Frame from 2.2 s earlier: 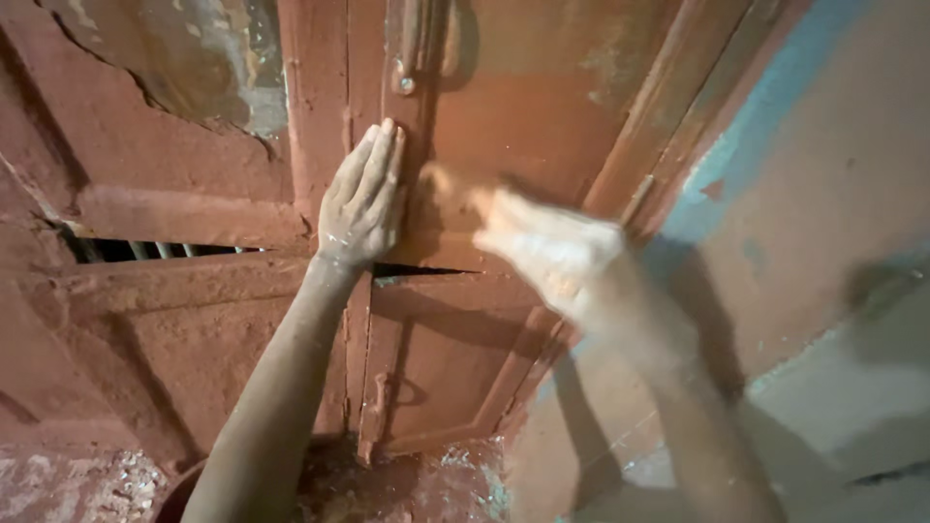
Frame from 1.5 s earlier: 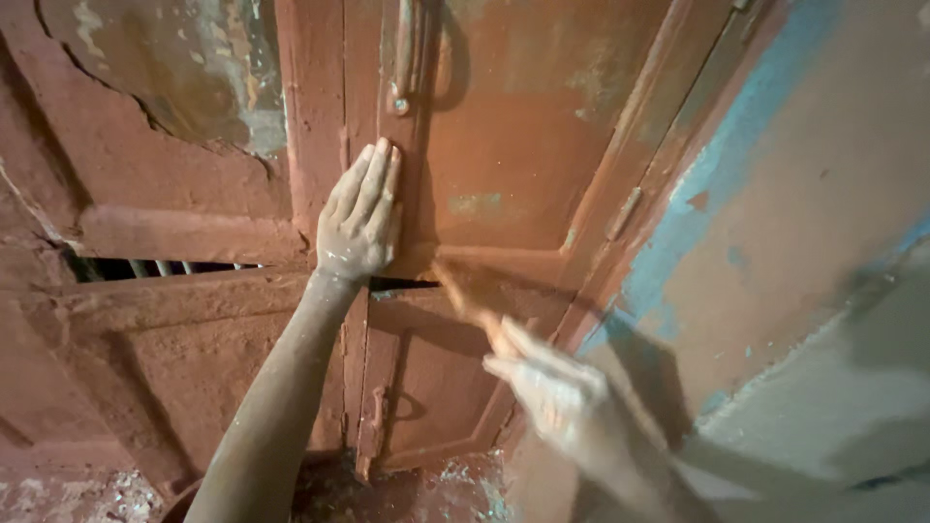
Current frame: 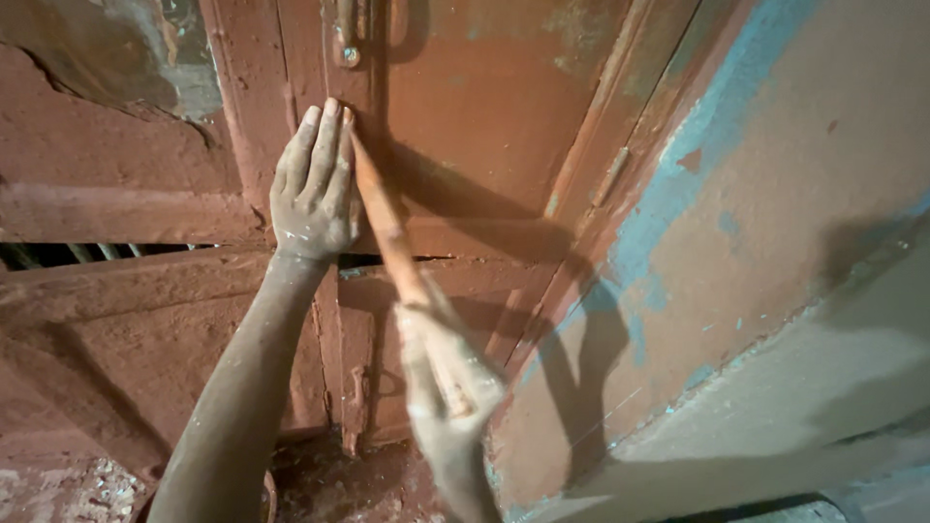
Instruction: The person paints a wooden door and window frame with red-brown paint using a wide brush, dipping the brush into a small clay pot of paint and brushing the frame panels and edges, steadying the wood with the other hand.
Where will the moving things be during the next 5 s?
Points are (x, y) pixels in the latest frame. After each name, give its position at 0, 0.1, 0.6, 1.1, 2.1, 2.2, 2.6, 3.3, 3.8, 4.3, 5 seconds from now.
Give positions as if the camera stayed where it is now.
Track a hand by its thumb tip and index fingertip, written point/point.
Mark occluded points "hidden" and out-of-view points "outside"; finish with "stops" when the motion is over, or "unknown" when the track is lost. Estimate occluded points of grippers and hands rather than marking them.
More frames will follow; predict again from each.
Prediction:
wide wooden paintbrush: (403, 269) (470, 265) (485, 276) (546, 295) (532, 250) (544, 182) (492, 266) (478, 186) (493, 221) (468, 279) (99, 228)
left hand: (346, 171)/(342, 115) (358, 167)/(347, 116) (377, 166)/(368, 114) (387, 165)/(380, 116) (400, 165)/(397, 109) (402, 165)/(399, 110) (400, 163)/(396, 111) (394, 166)/(392, 113) (383, 158)/(382, 104) (372, 158)/(375, 104) outside
right hand: (434, 335)/(446, 316) (483, 322)/(503, 312) (470, 316)/(474, 293) (560, 345)/(551, 325) (553, 304)/(528, 281) (567, 235)/(538, 218) (515, 323)/(484, 305) (494, 259)/(475, 241) (515, 273)/(501, 250) (472, 317)/(470, 301) (174, 282)/(177, 263)

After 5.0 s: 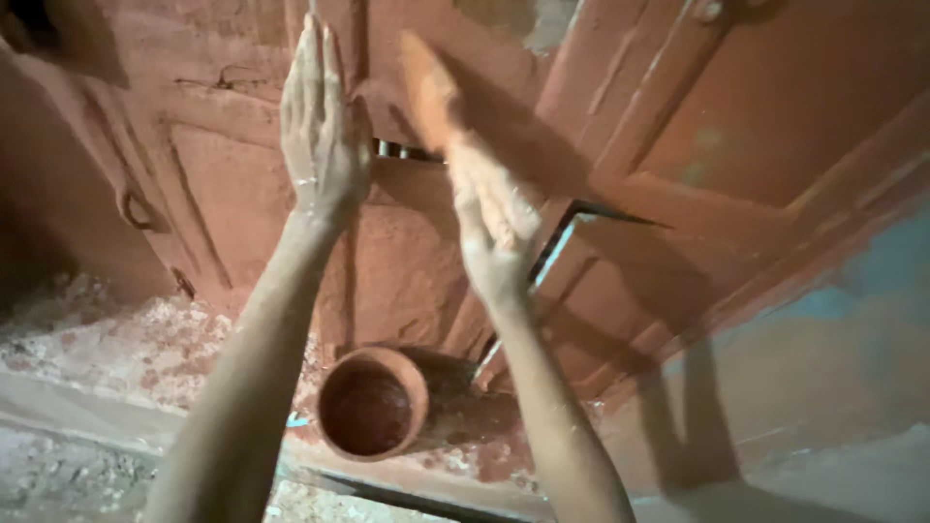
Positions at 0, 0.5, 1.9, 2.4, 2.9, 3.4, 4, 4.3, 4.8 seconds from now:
wide wooden paintbrush: (453, 137) (365, 135) (498, 146) (468, 144) (442, 141) (433, 148) (292, 288) (158, 266) (211, 256)
left hand: (356, 96)/(324, 30) (329, 96)/(315, 30) (427, 95)/(406, 50) (424, 102)/(409, 51) (427, 104)/(421, 60) (425, 97)/(423, 56) (355, 182)/(354, 138) (203, 208)/(185, 155) (164, 174)/(138, 119)
right hand: (496, 204)/(498, 187) (355, 172)/(358, 145) (493, 182)/(485, 171) (456, 174)/(456, 163) (419, 172)/(426, 162) (402, 175)/(432, 158) (259, 375)/(317, 318) (107, 340)/(167, 290) (179, 286)/(219, 257)

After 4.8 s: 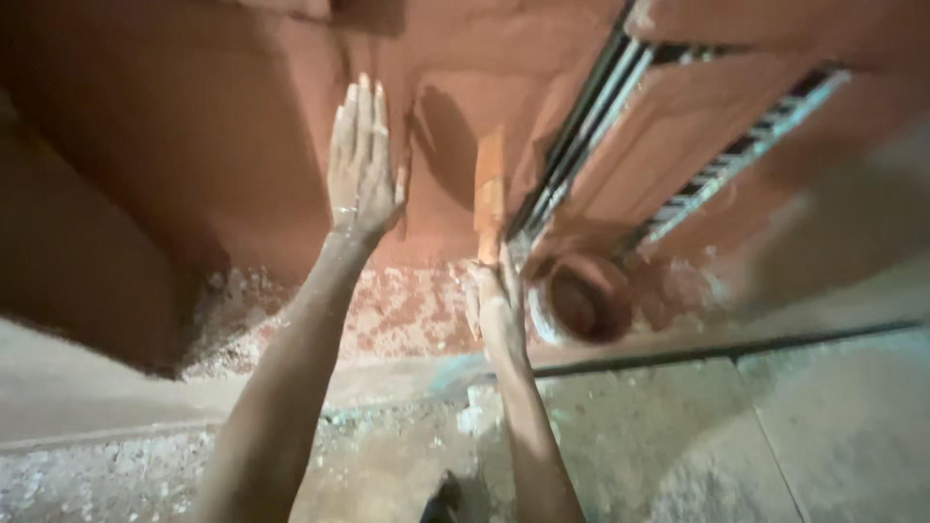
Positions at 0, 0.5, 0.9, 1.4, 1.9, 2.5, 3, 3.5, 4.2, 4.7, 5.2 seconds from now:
wide wooden paintbrush: (490, 225) (550, 152) (459, 158) (569, 158) (501, 145) (433, 159) (520, 163) (512, 151) (469, 177) (519, 162) (572, 161)
left hand: (404, 149)/(377, 89) (403, 107)/(388, 66) (404, 107)/(391, 63) (427, 90)/(381, 31) (396, 150)/(357, 113) (395, 160)/(360, 128) (402, 169)/(369, 134) (415, 120)/(378, 71) (429, 95)/(404, 58) (430, 101)/(406, 64) (433, 103)/(407, 63)
right hand: (478, 263)/(488, 224) (553, 176)/(557, 153) (473, 193)/(468, 172) (565, 172)/(565, 155) (504, 164)/(504, 145) (445, 190)/(444, 165) (500, 176)/(510, 163) (515, 167)/(518, 152) (489, 209)/(487, 189) (559, 193)/(574, 177) (566, 184)/(576, 166)

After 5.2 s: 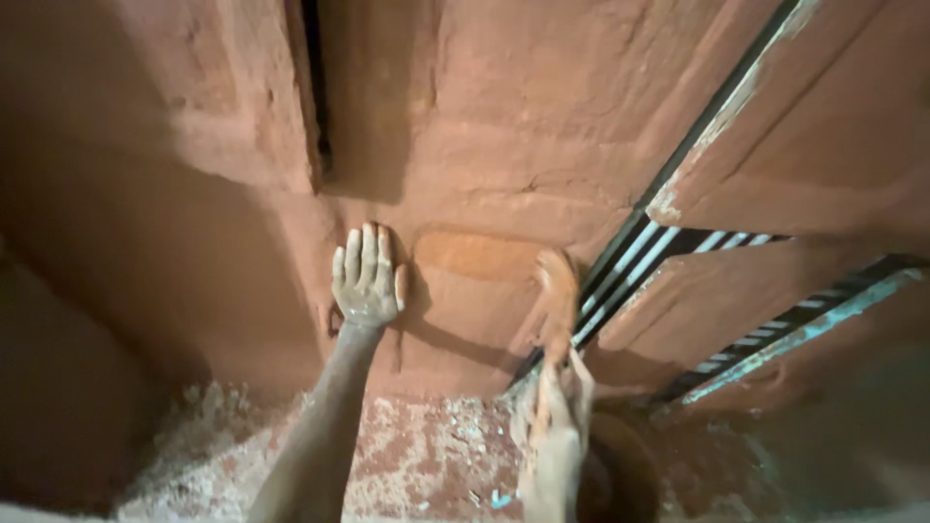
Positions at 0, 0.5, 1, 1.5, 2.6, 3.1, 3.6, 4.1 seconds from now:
wide wooden paintbrush: (555, 341) (433, 361) (436, 422) (449, 334) (335, 453) (313, 464) (347, 502) (369, 383)
left hand: (407, 256)/(382, 217) (405, 259)/(389, 222) (406, 264)/(392, 229) (404, 265)/(391, 228) (364, 465)/(375, 445) (326, 473)/(344, 470) (374, 474)/(363, 473) (384, 393)/(382, 383)
right hand: (545, 370)/(561, 344) (441, 394)/(446, 358) (422, 459)/(448, 418) (428, 396)/(462, 344) (370, 518)/(375, 485) (435, 282)/(448, 285) stops

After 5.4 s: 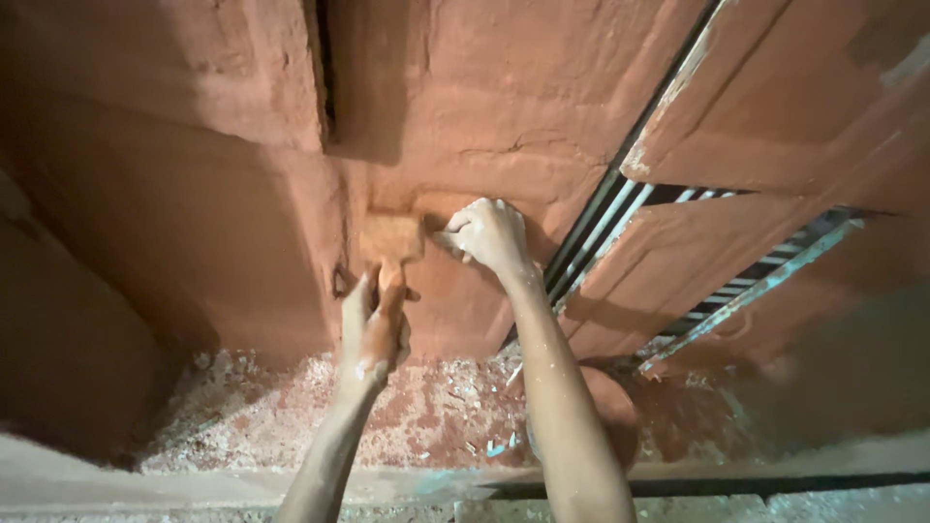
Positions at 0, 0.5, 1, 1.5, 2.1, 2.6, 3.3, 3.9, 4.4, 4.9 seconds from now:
wide wooden paintbrush: (391, 269) (397, 334) (401, 276) (402, 335) (404, 249) (390, 377) (374, 310) (373, 268) (382, 375) (404, 246)
left hand: (398, 276)/(411, 291) (405, 346)/(406, 343) (408, 284)/(418, 296) (410, 347)/(415, 353) (407, 264)/(420, 267) (391, 369)/(400, 373) (380, 328)/(394, 332) (378, 291)/(387, 285) (383, 374)/(399, 394) (408, 264)/(419, 286)

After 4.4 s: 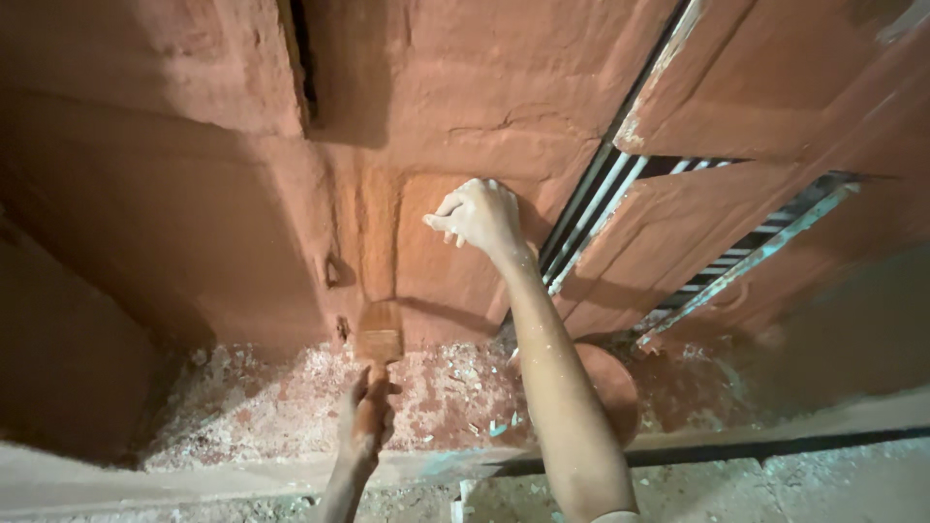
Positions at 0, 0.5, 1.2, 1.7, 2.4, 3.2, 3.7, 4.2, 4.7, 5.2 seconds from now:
wide wooden paintbrush: (378, 363) (391, 232) (384, 241) (484, 421) (601, 411) (593, 415) (607, 398) (626, 455) (560, 373) (490, 189)
left hand: (379, 363)/(396, 382) (396, 250)/(409, 272) (388, 256)/(400, 279) (489, 426)/(483, 398) (602, 426)/(600, 408) (591, 431)/(573, 390) (601, 431)/(581, 387) (524, 510)/(500, 462) (341, 412)/(324, 364) (347, 172)/(340, 134)
right hand: (425, 219)/(439, 227) (436, 220)/(442, 224) (426, 214)/(442, 221) (501, 461)/(539, 422) (600, 427)/(606, 411) (579, 409)/(589, 415) (597, 397)/(600, 390) (657, 456)/(642, 442) (596, 435)/(597, 403) (523, 226)/(532, 202)

